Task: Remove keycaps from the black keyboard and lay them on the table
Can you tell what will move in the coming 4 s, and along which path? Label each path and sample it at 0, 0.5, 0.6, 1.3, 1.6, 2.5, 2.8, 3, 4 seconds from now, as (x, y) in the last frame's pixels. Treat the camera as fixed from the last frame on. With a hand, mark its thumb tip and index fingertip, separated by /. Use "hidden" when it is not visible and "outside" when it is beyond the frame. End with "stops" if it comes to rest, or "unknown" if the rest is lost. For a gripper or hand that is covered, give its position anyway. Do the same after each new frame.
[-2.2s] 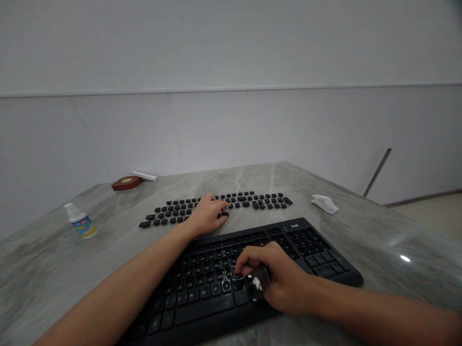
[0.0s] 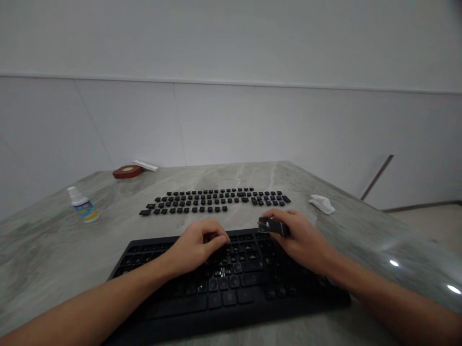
black keycap puller: (275, 227) (265, 304) (276, 303) (270, 307) (289, 296) (286, 302) (281, 292) (275, 259) (262, 283)
left hand: (226, 239)/(227, 247) (234, 271)/(234, 280) (234, 272)/(235, 279) (231, 270)/(234, 279) (228, 271)/(230, 281) (229, 265)/(235, 274) (230, 263)/(236, 273) (231, 260)/(236, 268) (234, 260)/(236, 268)
right hand: (276, 235)/(263, 229) (248, 274)/(237, 275) (250, 272)/(239, 275) (248, 272)/(239, 277) (256, 279)/(242, 273) (253, 289)/(240, 283) (249, 285)/(240, 279) (243, 262)/(244, 276) (260, 280)/(248, 275)

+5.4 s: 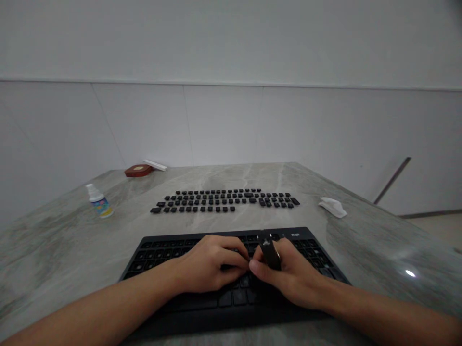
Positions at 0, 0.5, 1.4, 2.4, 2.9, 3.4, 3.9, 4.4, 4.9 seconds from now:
black keycap puller: (270, 253) (274, 266) (268, 275) (277, 251) (249, 252) (256, 242) (257, 241) (277, 235) (285, 233)
left hand: (244, 270)/(252, 276) (241, 260)/(249, 268) (228, 259)/(253, 267) (228, 266)/(252, 276) (232, 266)/(257, 272) (229, 269)/(254, 275) (249, 276)/(253, 277) (247, 270)/(259, 262) (239, 236)/(243, 225)
right hand: (249, 262)/(260, 276) (256, 269)/(256, 275) (266, 279)/(259, 289) (249, 265)/(256, 286) (241, 282)/(264, 292) (252, 274)/(272, 278) (252, 270)/(264, 273) (262, 261)/(282, 267) (263, 252)/(285, 259)

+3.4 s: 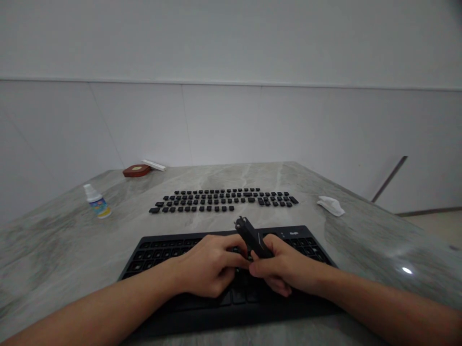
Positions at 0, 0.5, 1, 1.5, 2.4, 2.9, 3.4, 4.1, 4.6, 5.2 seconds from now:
black keycap puller: (255, 241) (255, 240) (275, 234) (284, 232) (282, 231) (283, 230) (283, 230) (283, 231) (296, 220) (319, 235)
small black keycap: hidden hidden hidden (240, 233) (239, 205) (239, 206) (239, 207) (239, 207) (238, 206) (242, 208)
left hand: (228, 269)/(252, 274) (248, 275)/(252, 276) (245, 269)/(257, 261) (238, 235)/(242, 224) (239, 209)/(244, 194) (239, 209)/(244, 197) (239, 210)/(244, 198) (239, 210)/(244, 200) (239, 210)/(244, 200) (259, 228)/(268, 229)
right hand: (251, 273)/(271, 276) (251, 269)/(263, 272) (261, 260)/(281, 266) (261, 251)/(283, 258) (262, 253)/(284, 258) (262, 253)/(285, 259) (260, 250)/(283, 256) (260, 251)/(284, 256) (272, 234)/(293, 246) (283, 244)/(303, 254)

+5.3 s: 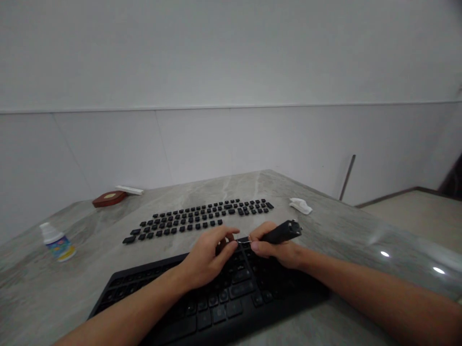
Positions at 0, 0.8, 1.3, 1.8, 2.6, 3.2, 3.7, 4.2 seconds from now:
black keycap puller: (279, 235) (269, 272) (268, 304) (269, 313) (263, 287) (255, 248) stops
left hand: (234, 242)/(240, 235) (228, 276)/(226, 280) (220, 284)/(221, 287) (225, 281)/(226, 287) (224, 272)/(229, 279) (231, 266)/(234, 270) (240, 285)/(244, 283) (241, 283)/(245, 284)
right hand: (250, 247)/(269, 255) (248, 268)/(244, 272) (243, 278)/(249, 284) (246, 281)/(248, 287) (243, 276)/(240, 280) (237, 264)/(255, 272) stops

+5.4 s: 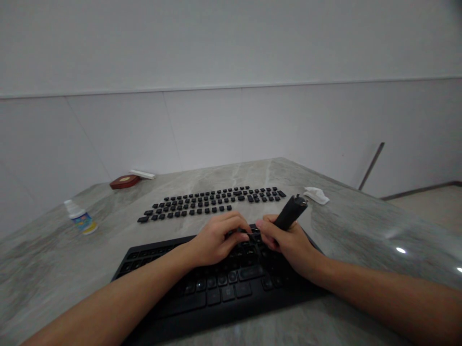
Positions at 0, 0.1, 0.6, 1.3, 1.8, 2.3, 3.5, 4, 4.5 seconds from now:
black keycap puller: (288, 215) (287, 214) (280, 209) (295, 216) (311, 221) (331, 300) (315, 303) (309, 304) (310, 305)
wide black keycap: (244, 234) (244, 234) (247, 235) (241, 240) (237, 230) (240, 210) (243, 207) stops
left hand: (247, 235)/(250, 238) (246, 234)/(249, 237) (248, 233)/(253, 236) (249, 246)/(250, 245) (245, 235)/(249, 216) (237, 210)/(236, 210) (243, 208)/(244, 209) (241, 204)/(243, 206) (239, 209)/(245, 202)
right hand: (257, 222)/(273, 243) (256, 220)/(271, 240) (255, 218)/(268, 232) (260, 221)/(276, 242) (268, 217)/(282, 244) (274, 272)/(280, 285) (271, 279)/(281, 295) (267, 281)/(276, 296) (269, 284)/(279, 298)

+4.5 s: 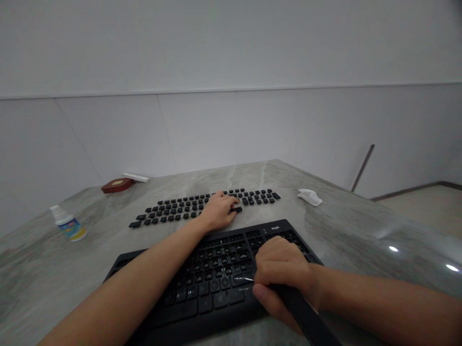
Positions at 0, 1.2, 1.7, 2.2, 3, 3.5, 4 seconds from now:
black keycap puller: (299, 310) (299, 306) (299, 306) (299, 308) (309, 308) (303, 229) (284, 258)
right hand: (259, 290)/(269, 304) (260, 287)/(270, 304) (258, 288)/(269, 299) (261, 297)/(281, 299) (302, 300)/(297, 279) (300, 236)/(306, 230) (293, 265)/(299, 256)

